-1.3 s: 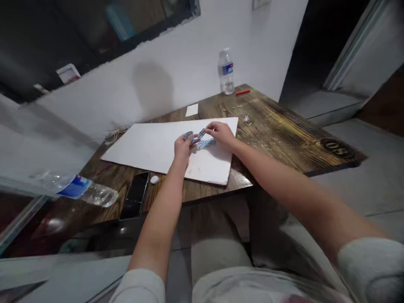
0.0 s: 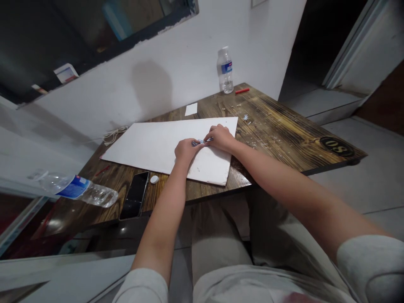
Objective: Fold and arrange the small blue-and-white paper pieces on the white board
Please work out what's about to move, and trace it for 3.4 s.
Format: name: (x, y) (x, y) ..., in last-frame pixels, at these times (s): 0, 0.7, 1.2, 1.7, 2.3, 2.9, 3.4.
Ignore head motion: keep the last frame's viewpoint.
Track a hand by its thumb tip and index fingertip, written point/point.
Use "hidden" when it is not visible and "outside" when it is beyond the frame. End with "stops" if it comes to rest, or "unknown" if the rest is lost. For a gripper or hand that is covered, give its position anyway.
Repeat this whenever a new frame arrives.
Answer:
bunch of blue-and-white paper pieces: (195, 143) (191, 139) (196, 139) (195, 138) (174, 136) (189, 137) (183, 141)
blue-and-white paper piece: hidden hidden hidden hidden (205, 126) (197, 134) (194, 142)
left hand: (204, 145)/(199, 144) (191, 128)/(196, 131) (205, 139)/(203, 138) (204, 140)/(201, 136) (181, 130)/(179, 131) (197, 136)/(195, 139) (191, 136)/(188, 142)
right hand: (205, 144)/(204, 141) (205, 140)/(205, 138) (201, 138)/(201, 135) (200, 137)/(202, 136) (207, 120)/(209, 124) (199, 129)/(202, 132) (202, 128)/(204, 132)

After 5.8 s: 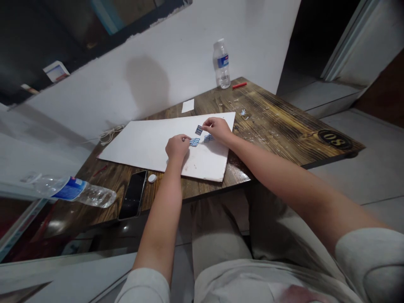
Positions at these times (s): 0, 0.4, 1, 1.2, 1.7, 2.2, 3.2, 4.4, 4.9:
bunch of blue-and-white paper pieces: hidden hidden (190, 140) (181, 141) (195, 135) (192, 134) hidden hidden hidden
left hand: (186, 141)/(190, 140) (187, 141)/(186, 142) (195, 141)/(191, 140) (184, 142)/(180, 143) (192, 128)/(199, 128) (198, 135)/(198, 131) (192, 139)/(192, 142) (192, 142)/(192, 146) (183, 135)/(184, 136)
right hand: (201, 127)/(203, 129) (200, 135)/(199, 137) (203, 131)/(202, 132) (204, 132)/(202, 133) (195, 140)/(197, 133) (199, 132)/(201, 131) (205, 138)/(207, 134) (200, 142)/(197, 144) (201, 144)/(198, 146)

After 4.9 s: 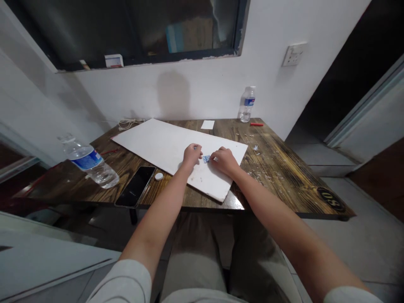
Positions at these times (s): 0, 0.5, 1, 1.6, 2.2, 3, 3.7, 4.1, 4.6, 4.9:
bunch of blue-and-white paper pieces: hidden (203, 147) (199, 147) (202, 150) (199, 148) (194, 146) (204, 148) (199, 147) (198, 151) (198, 148)
left hand: (201, 147)/(201, 147) (209, 150)/(207, 147) (204, 147)/(202, 143) (212, 149)/(209, 151) (208, 152)/(207, 153) (197, 147)/(196, 142) (212, 150)/(208, 148) (205, 147)/(203, 144) (200, 143)/(200, 143) (191, 139)/(198, 140)
right hand: (214, 161)/(210, 161) (212, 151)/(214, 148) (215, 151)/(215, 153) (216, 152)/(214, 155) (218, 149)/(217, 150) (215, 157)/(215, 155) (212, 152)/(213, 154) (217, 152)/(217, 154) (214, 155)/(214, 155) (207, 164)/(205, 160)

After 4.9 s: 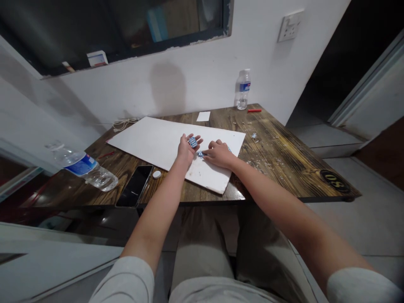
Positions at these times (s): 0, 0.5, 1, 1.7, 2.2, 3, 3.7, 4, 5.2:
bunch of blue-and-white paper pieces: (193, 142) (203, 141) (206, 141) (202, 142) (202, 141) (207, 142) (202, 140) stops
blue-and-white paper piece: hidden hidden (215, 136) (211, 139) (211, 139) (215, 137) (220, 140) (224, 146) hidden
left hand: (185, 134)/(193, 134) (208, 142)/(206, 137) (211, 145)/(210, 137) (211, 145)/(207, 141) (211, 143)/(205, 143) (212, 141)/(211, 142) (205, 138)/(205, 139) (203, 138)/(203, 139) (210, 140)/(209, 142)
right hand: (203, 158)/(202, 154) (207, 143)/(210, 140) (214, 137)/(214, 139) (211, 141)/(211, 141) (209, 142)/(211, 141) (213, 139)/(216, 140) (222, 139)/(225, 143) (224, 144)/(226, 147) (209, 141)/(211, 141)

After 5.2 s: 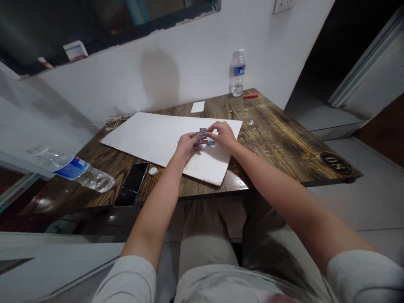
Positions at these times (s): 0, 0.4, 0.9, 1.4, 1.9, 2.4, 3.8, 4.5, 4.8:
blue-and-white paper piece: (203, 132) (210, 128) (212, 126) (212, 126) (211, 127) (206, 130) (221, 130) hidden hidden
left hand: (204, 132)/(204, 134) (202, 131)/(201, 129) (204, 138)/(201, 137) (202, 133)/(201, 132) (194, 130)/(192, 123) (203, 132)/(199, 131) (200, 130)/(198, 131) (210, 134)/(206, 136) (203, 135)/(202, 126)
right hand: (204, 132)/(206, 133) (212, 129)/(213, 131) (214, 127)/(215, 129) (214, 126)/(215, 129) (213, 128)/(214, 131) (207, 131)/(210, 131) (220, 129)/(224, 131) (204, 132)/(206, 129) (215, 129)/(216, 125)

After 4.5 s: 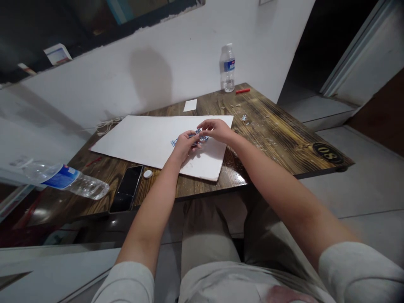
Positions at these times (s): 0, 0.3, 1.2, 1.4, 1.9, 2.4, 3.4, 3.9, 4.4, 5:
bunch of blue-and-white paper pieces: (193, 136) (191, 134) (195, 133) (195, 133) (196, 141) (199, 143) (201, 143) (200, 143) (199, 144) (197, 143)
left hand: (202, 133)/(199, 135) (196, 135)/(194, 125) (199, 130)/(200, 132) (199, 130)/(199, 133) (190, 124)/(205, 131) (176, 123)/(200, 127) (186, 123)/(199, 124) (191, 138)/(193, 132) (200, 148)/(203, 138) (201, 149)/(204, 142)
right hand: (197, 132)/(199, 128) (208, 127)/(208, 123) (199, 133)/(200, 128) (196, 135)/(199, 130) (195, 141)/(191, 134) (195, 143)/(197, 140) (197, 121)/(188, 128) (197, 141)/(200, 126) (204, 151)/(200, 140) (201, 143)/(201, 141)

